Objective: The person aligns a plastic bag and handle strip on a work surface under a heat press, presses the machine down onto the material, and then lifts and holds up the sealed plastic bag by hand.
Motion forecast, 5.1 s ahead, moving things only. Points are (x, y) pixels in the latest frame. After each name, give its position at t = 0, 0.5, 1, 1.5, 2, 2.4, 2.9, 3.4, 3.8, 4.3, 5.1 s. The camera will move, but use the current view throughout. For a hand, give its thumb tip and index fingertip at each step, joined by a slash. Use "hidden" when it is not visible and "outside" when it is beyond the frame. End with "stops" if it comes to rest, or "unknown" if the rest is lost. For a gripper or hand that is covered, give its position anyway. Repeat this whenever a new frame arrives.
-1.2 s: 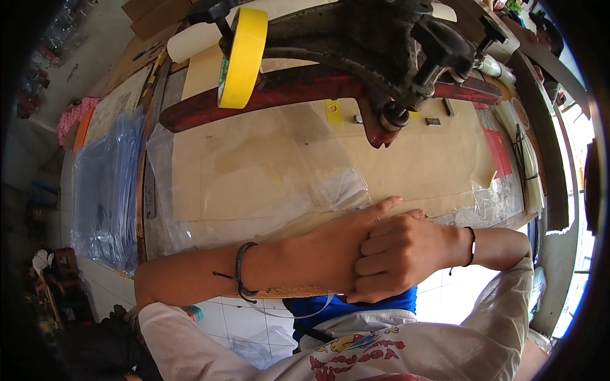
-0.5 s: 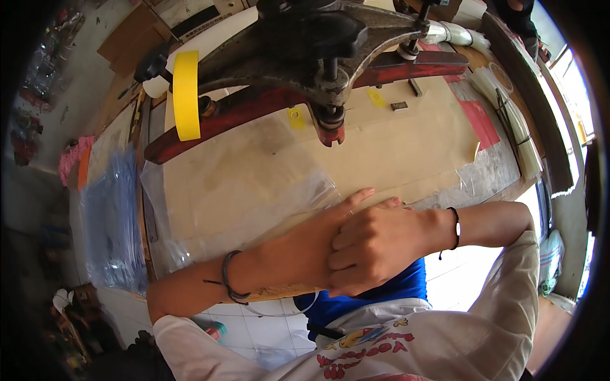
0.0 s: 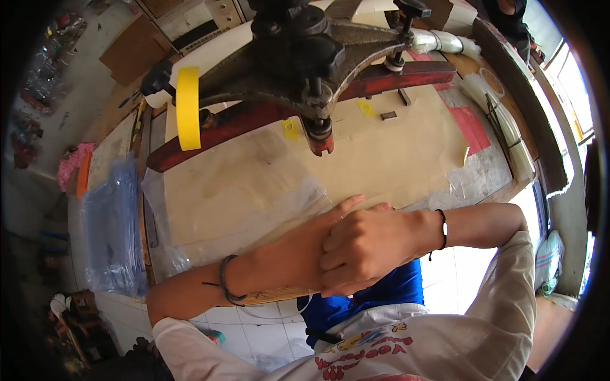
clear plastic bag with handles: (236, 203) (236, 203) (236, 203) (236, 203) (231, 209) (232, 201) (226, 204) (227, 195) (230, 199) (224, 209) (233, 206)
left hand: (365, 288)/(392, 250) (363, 282)/(398, 242) (362, 288)/(373, 239) (362, 279)/(361, 261) (214, 336)/(206, 333) (237, 317)/(241, 298) (227, 323)/(248, 315) (226, 318)/(234, 301) (239, 324)/(230, 305) (220, 345)/(205, 342) (239, 330)/(231, 309)
right hand: (328, 295)/(345, 273) (325, 295)/(346, 273) (328, 284)/(352, 265) (334, 281)/(328, 253) (326, 285)/(306, 262) (327, 256)/(325, 250) (324, 265)/(325, 250) (327, 212)/(340, 201) (327, 225)/(333, 198) (332, 247)/(341, 218) (328, 225)/(326, 185)

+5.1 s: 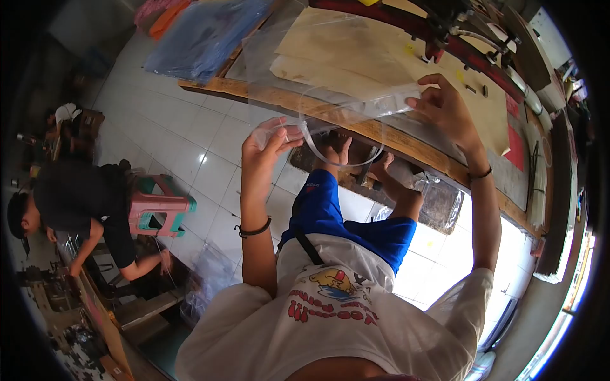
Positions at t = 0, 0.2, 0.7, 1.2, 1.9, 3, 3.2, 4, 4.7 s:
clear plastic bag with handles: (329, 71) (324, 71) (325, 81) (324, 80) (322, 80) (327, 79) (328, 78) (320, 79) (320, 82)
left hand: (284, 129)/(285, 117) (284, 128)/(285, 118) (282, 146)/(286, 129) (284, 147)/(289, 135) (289, 135)/(290, 127) (291, 133)/(288, 120) (286, 134)/(278, 122) (273, 135)/(279, 125) (278, 141)/(281, 136)
right hand: (409, 102)/(418, 85) (409, 101)/(419, 84) (409, 98)/(415, 85) (409, 99)/(414, 85) (406, 103)/(409, 78) (406, 105)/(413, 74) (405, 113)/(409, 76) stops

